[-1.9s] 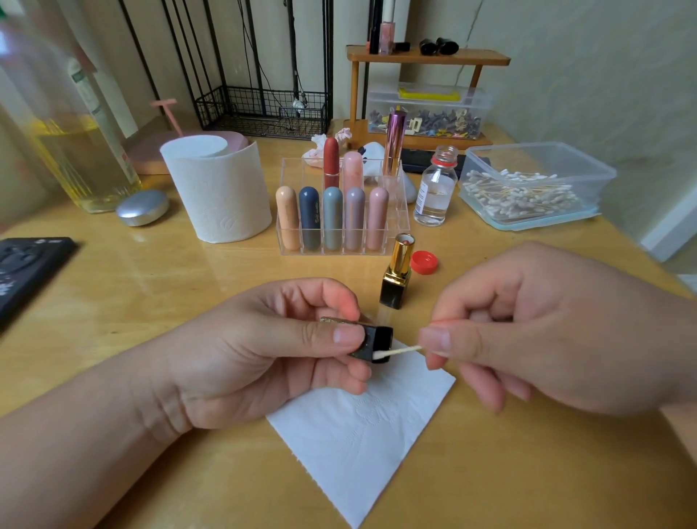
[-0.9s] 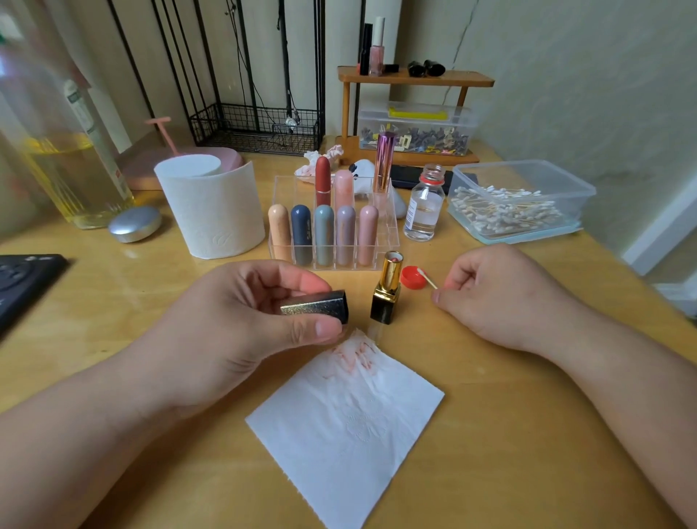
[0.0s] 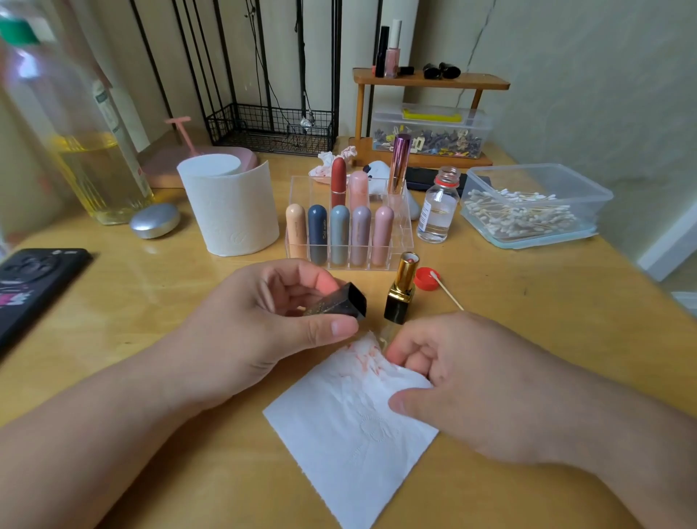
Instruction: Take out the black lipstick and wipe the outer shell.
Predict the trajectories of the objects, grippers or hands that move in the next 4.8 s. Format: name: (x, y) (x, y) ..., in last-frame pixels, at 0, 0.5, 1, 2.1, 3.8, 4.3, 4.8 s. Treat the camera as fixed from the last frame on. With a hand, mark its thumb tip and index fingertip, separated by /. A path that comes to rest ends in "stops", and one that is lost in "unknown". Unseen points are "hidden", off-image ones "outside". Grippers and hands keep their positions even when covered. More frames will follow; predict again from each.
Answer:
square black and gold glitter lipstick cap: (338, 307) (339, 312) hidden hidden hidden (364, 324) (359, 348)
white tissue sheet with lipstick stains: (351, 423) (395, 386) hidden hidden hidden (428, 381) (442, 363)
left hand: (361, 331)/(355, 306) (352, 352)/(343, 304) unknown
right hand: (383, 397)/(386, 368) (437, 359)/(419, 347) unknown

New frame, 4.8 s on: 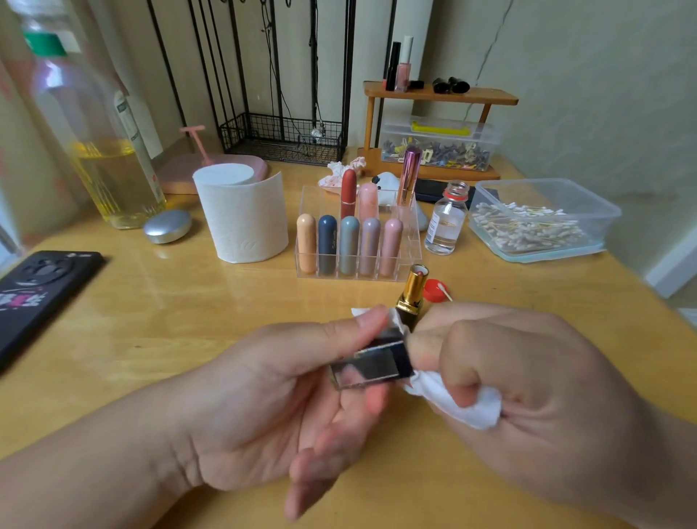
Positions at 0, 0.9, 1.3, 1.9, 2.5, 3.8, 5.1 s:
square black and gold glitter lipstick cap: (370, 360) (353, 309) (373, 317) (342, 308) (342, 305) (340, 308) (336, 293)
white tissue sheet with lipstick stains: (457, 381) (479, 353) (459, 345) (429, 332) (436, 428) (423, 290) (467, 321)
left hand: (381, 314)/(390, 411) (385, 316)/(353, 303) (369, 313)/(401, 326) (343, 289)/(368, 305) (334, 301)/(336, 267) (340, 323)/(340, 269) (397, 335)/(411, 366)

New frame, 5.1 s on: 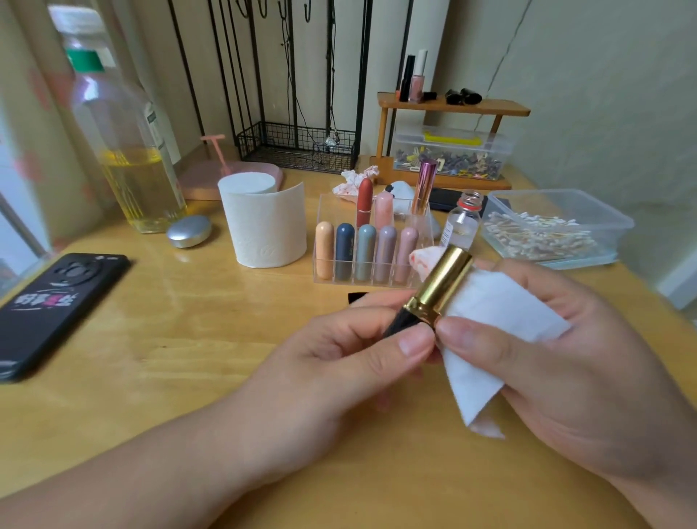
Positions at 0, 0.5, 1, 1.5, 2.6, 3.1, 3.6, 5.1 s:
black and gold lipstick: (430, 297) (398, 273) (422, 297) (438, 325) (431, 319) (434, 344) (442, 347) (444, 338)
white tissue sheet with lipstick stains: (490, 327) (486, 348) (482, 371) (478, 384) (499, 371) (490, 381) (492, 389) (498, 384)
left hand: (421, 340)/(433, 370) (406, 308)/(418, 330) (410, 331)/(414, 354) (441, 365)/(428, 380) (444, 366)/(439, 359) (432, 384)/(441, 368) (472, 417)/(432, 378) (437, 422)/(417, 363)

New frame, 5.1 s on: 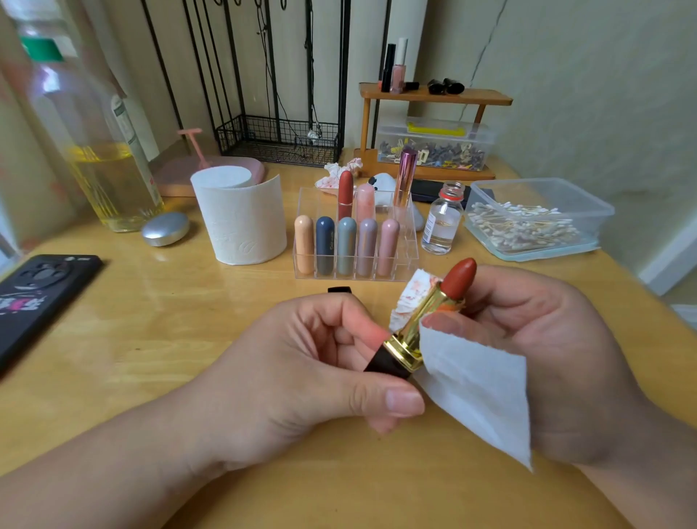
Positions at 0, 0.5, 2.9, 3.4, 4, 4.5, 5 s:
black and gold lipstick: (414, 332) (407, 321) (416, 358) (417, 354) (425, 341) (425, 328) (427, 320)
white tissue sheet with lipstick stains: (468, 376) (463, 366) hidden (499, 368) (485, 361) (487, 352) (484, 354)
left hand: (412, 417)/(391, 357) (416, 401)/(396, 359) (414, 388)/(444, 412) (402, 367)/(442, 409) (409, 373)/(433, 401) (414, 364)/(416, 384) (410, 373)/(398, 352)
right hand: (436, 335)/(427, 326) (423, 324)/(405, 314) unknown

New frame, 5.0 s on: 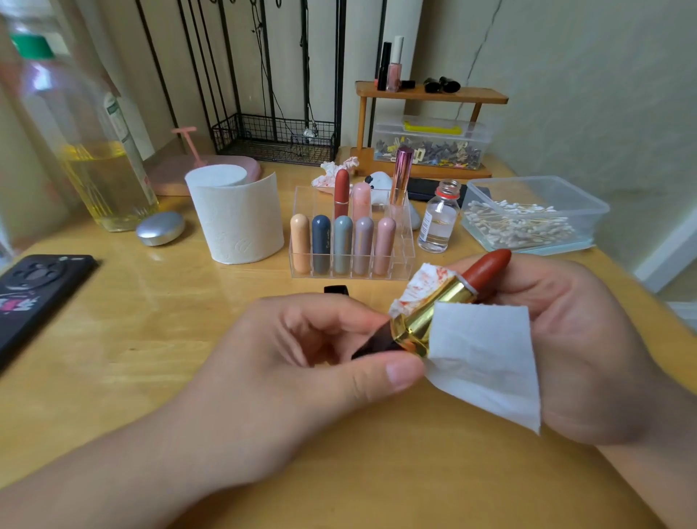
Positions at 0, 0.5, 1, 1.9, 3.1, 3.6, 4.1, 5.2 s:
black and gold lipstick: (423, 317) (422, 314) (430, 316) (437, 330) (453, 322) (443, 303) (442, 314) (453, 316)
white tissue sheet with lipstick stains: (479, 351) (467, 347) (468, 353) (477, 360) (479, 352) (466, 346) (457, 356) (460, 356)
left hand: (405, 371)/(394, 350) (424, 379)/(414, 331) (401, 382)/(393, 328) (387, 319)/(399, 384) (429, 364)/(421, 336) (418, 361)/(412, 340) (413, 364)/(412, 341) (406, 366)/(407, 343)
right hand: (456, 321)/(426, 312) (466, 315)/(414, 291) (445, 325)/(423, 308) (452, 356)/(435, 309) (429, 349)/(450, 323) (459, 336)/(453, 289) (423, 335)/(444, 334) (438, 337)/(440, 327)

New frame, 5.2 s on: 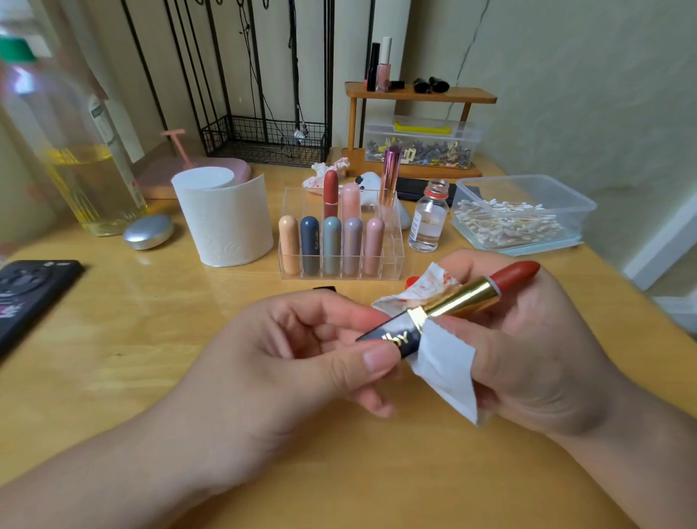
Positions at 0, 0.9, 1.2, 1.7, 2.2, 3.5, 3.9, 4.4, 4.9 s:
square black and gold glitter lipstick cap: (326, 289) (326, 289) (326, 289) (326, 289) (326, 289) hidden (319, 293) (336, 292) (335, 316)
black and gold lipstick: (436, 315) (417, 297) (401, 304) (396, 315) (395, 320) (386, 324) (370, 337) (368, 338) (354, 360)
white tissue sheet with lipstick stains: (443, 354) (440, 353) (434, 353) (434, 363) (433, 367) (417, 365) (394, 382) (387, 366) (373, 338)
left hand: (389, 366)/(391, 343) (395, 363)/(390, 355) (412, 381)/(387, 330) (411, 388)/(399, 328) (386, 355)/(395, 323) (354, 313)/(336, 306) (332, 309)/(323, 290) (349, 310)/(347, 285) (366, 331)/(347, 311)
right hand: (421, 337)/(425, 327) (420, 296)/(398, 300) (410, 306)/(401, 310) (406, 314)/(397, 318) (404, 320)/(394, 318) (389, 330)/(399, 338) (357, 350)/(383, 354) (355, 366)/(387, 370) (343, 380)/(390, 375)

